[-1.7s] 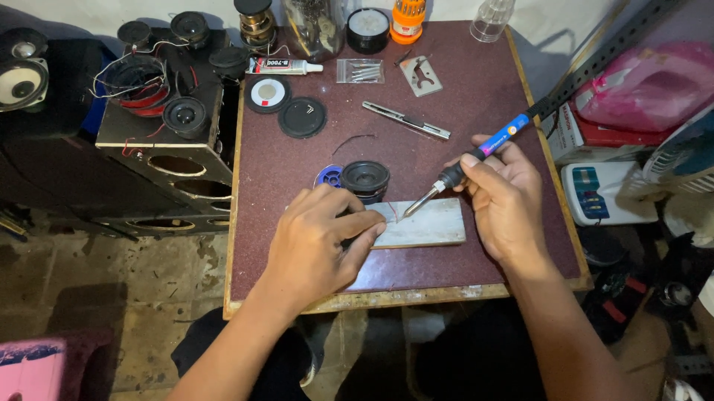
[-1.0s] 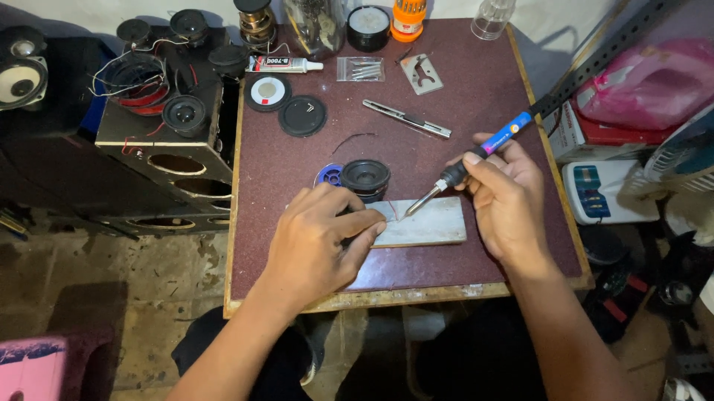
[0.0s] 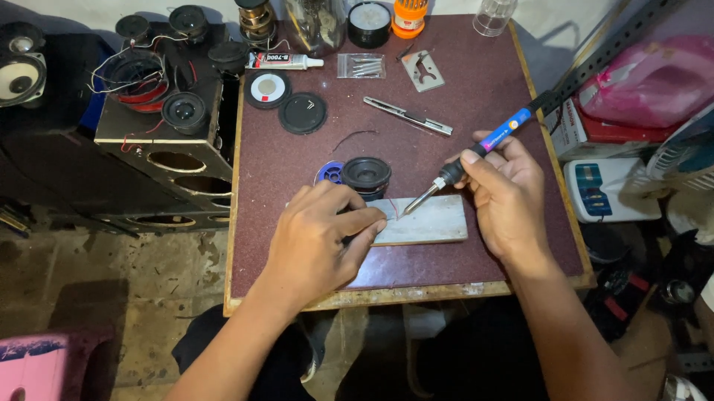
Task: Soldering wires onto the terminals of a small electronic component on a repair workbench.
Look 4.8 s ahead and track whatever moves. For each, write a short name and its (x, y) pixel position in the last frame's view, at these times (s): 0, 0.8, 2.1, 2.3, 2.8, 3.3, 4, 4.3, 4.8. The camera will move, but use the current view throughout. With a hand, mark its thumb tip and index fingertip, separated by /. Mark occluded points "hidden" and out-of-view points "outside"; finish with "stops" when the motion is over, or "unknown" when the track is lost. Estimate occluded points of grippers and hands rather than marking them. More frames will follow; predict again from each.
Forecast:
blue-handled soldering iron: (470, 158) (467, 157) (500, 147) (507, 145) (510, 147) (510, 146) (509, 148) stops
thin solder wire: (390, 219) (390, 219) hidden hidden hidden hidden (403, 196) (399, 204) (401, 209)
left hand: (378, 223)/(381, 222) (378, 221)/(382, 221) (343, 187)/(374, 169) (349, 184)/(376, 169) (394, 193)/(410, 172) (388, 190)/(392, 188) (396, 206)/(394, 200) (389, 208)/(393, 205) (391, 212)/(392, 211)
right hand: (464, 156)/(476, 135) (462, 154)/(474, 134) (512, 137)/(513, 128) (519, 135)/(519, 130) (519, 142)/(522, 129) stops

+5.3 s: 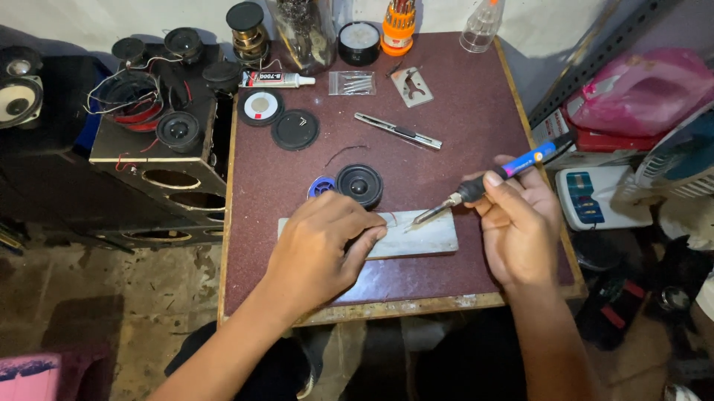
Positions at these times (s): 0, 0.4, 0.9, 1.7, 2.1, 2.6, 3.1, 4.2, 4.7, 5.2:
blue-handled soldering iron: (490, 180) (487, 183) (483, 182) (479, 183) (489, 175) (516, 159) (490, 162) (487, 144) (479, 144) (493, 151)
right hand: (490, 175)/(499, 159) (485, 178)/(496, 162) (483, 176)/(494, 161) (479, 178)/(492, 161) (486, 169)/(501, 154) (515, 149)/(529, 137) (484, 154)/(500, 135) (482, 132)/(502, 127) (468, 135)/(486, 128) (492, 135)/(505, 129)

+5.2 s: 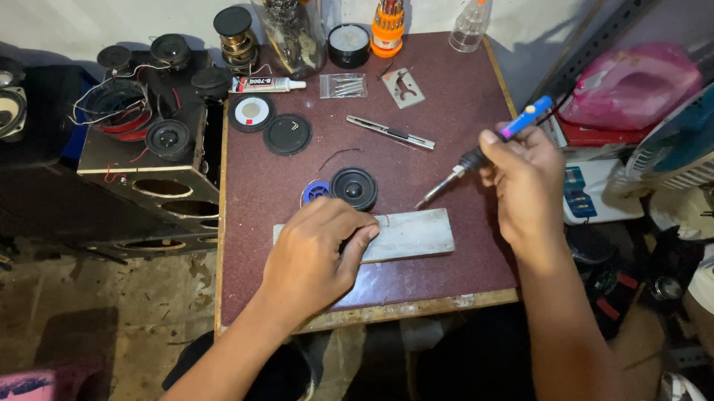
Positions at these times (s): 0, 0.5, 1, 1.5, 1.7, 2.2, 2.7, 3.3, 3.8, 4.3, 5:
blue-handled soldering iron: (485, 150) (483, 177) (480, 182) (475, 182) (479, 182) (478, 181) (476, 180) (475, 180) (475, 180) (476, 180) (485, 177)
left hand: (370, 227)/(375, 226) (372, 229)/(374, 226) (373, 228)/(375, 228) (376, 228)/(376, 229) (375, 227)/(376, 227) (376, 228)/(376, 228) (377, 227)/(376, 228) (375, 227)/(376, 228) (375, 226)/(376, 228) (375, 226)/(376, 228) (378, 242)/(377, 240)
right hand: (484, 134)/(497, 127) (485, 169)/(491, 156) (484, 174)/(489, 160) (477, 173)/(485, 159) (480, 173)/(488, 160) (480, 172)/(488, 159) (477, 171)/(485, 158) (475, 172)/(483, 158) (476, 172)/(484, 159) (478, 172)/(486, 159) (492, 168)/(497, 160)

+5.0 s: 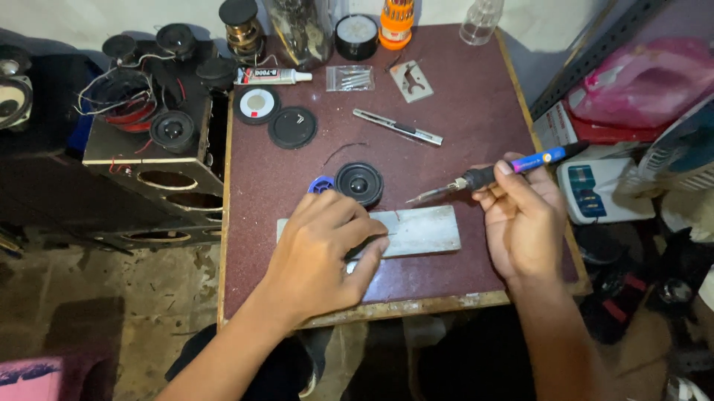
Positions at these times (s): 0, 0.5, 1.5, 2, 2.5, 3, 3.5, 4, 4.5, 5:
small round black speaker: (358, 184) (387, 181) (373, 191) (373, 192) (367, 196) (365, 193) (362, 183) stops
thin solder wire: (394, 233) hidden hidden hidden hidden hidden hidden hidden (393, 225) (403, 210)
left hand: (383, 238)/(382, 236) (374, 207)/(391, 211) (386, 198)/(379, 194) (390, 201)/(383, 197) (387, 204)/(380, 200) (381, 197)/(371, 194) (364, 200)/(359, 192) (382, 231)/(380, 227) (381, 237)/(389, 231) (390, 219)/(394, 217)

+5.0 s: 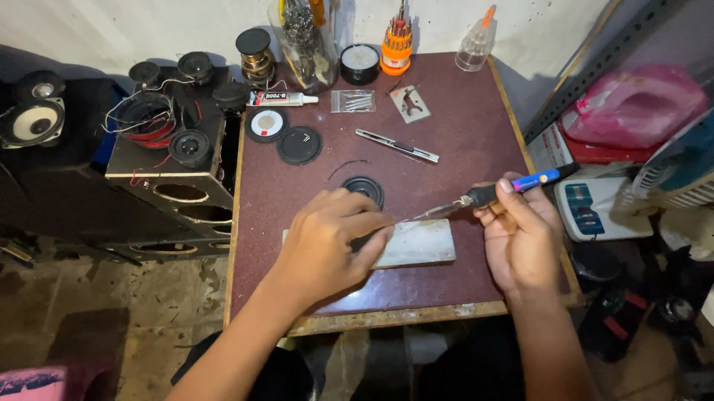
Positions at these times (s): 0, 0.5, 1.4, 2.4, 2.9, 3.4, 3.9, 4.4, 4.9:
small round black speaker: (361, 193) (361, 193) (359, 198) (378, 202) (378, 199) (376, 186) (367, 181) stops
thin solder wire: (400, 222) (400, 227) hidden hidden hidden hidden hidden hidden (387, 217)
left hand: (388, 231)/(391, 228) (389, 236)/(393, 233) (372, 221)/(362, 167) (385, 215)/(386, 184) (381, 212)/(384, 171) (380, 207)/(374, 145) (376, 201)/(376, 151) (375, 214)/(379, 204) (373, 222)/(375, 221)

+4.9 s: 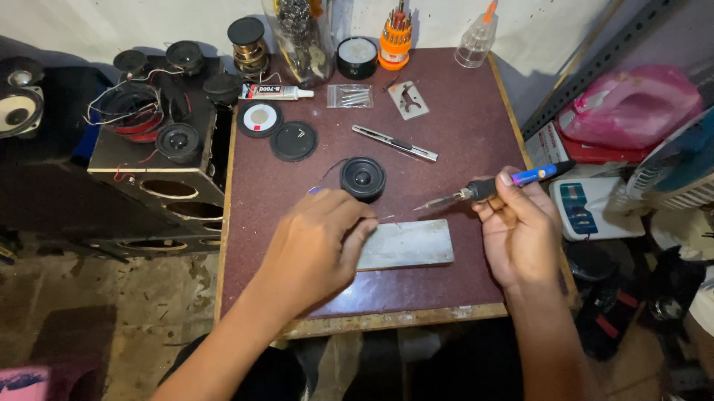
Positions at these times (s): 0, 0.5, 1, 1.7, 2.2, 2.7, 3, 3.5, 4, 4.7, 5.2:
blue-handled soldering iron: (493, 186) (495, 187) (487, 188) (481, 187) (481, 187) (479, 187) (478, 185) (455, 162) stops
thin solder wire: (385, 217) (395, 228) stops
left hand: (371, 222)/(373, 221) (385, 234)/(385, 234) stops
right hand: (502, 175)/(502, 172) (503, 177)/(503, 172) (492, 177)/(497, 170) (484, 174)/(492, 165) (484, 175)/(492, 166) (480, 175)/(490, 166) (479, 172)/(489, 163) (454, 150)/(454, 134) (452, 153)/(452, 138) (449, 151)/(450, 135) (446, 152)/(447, 135)

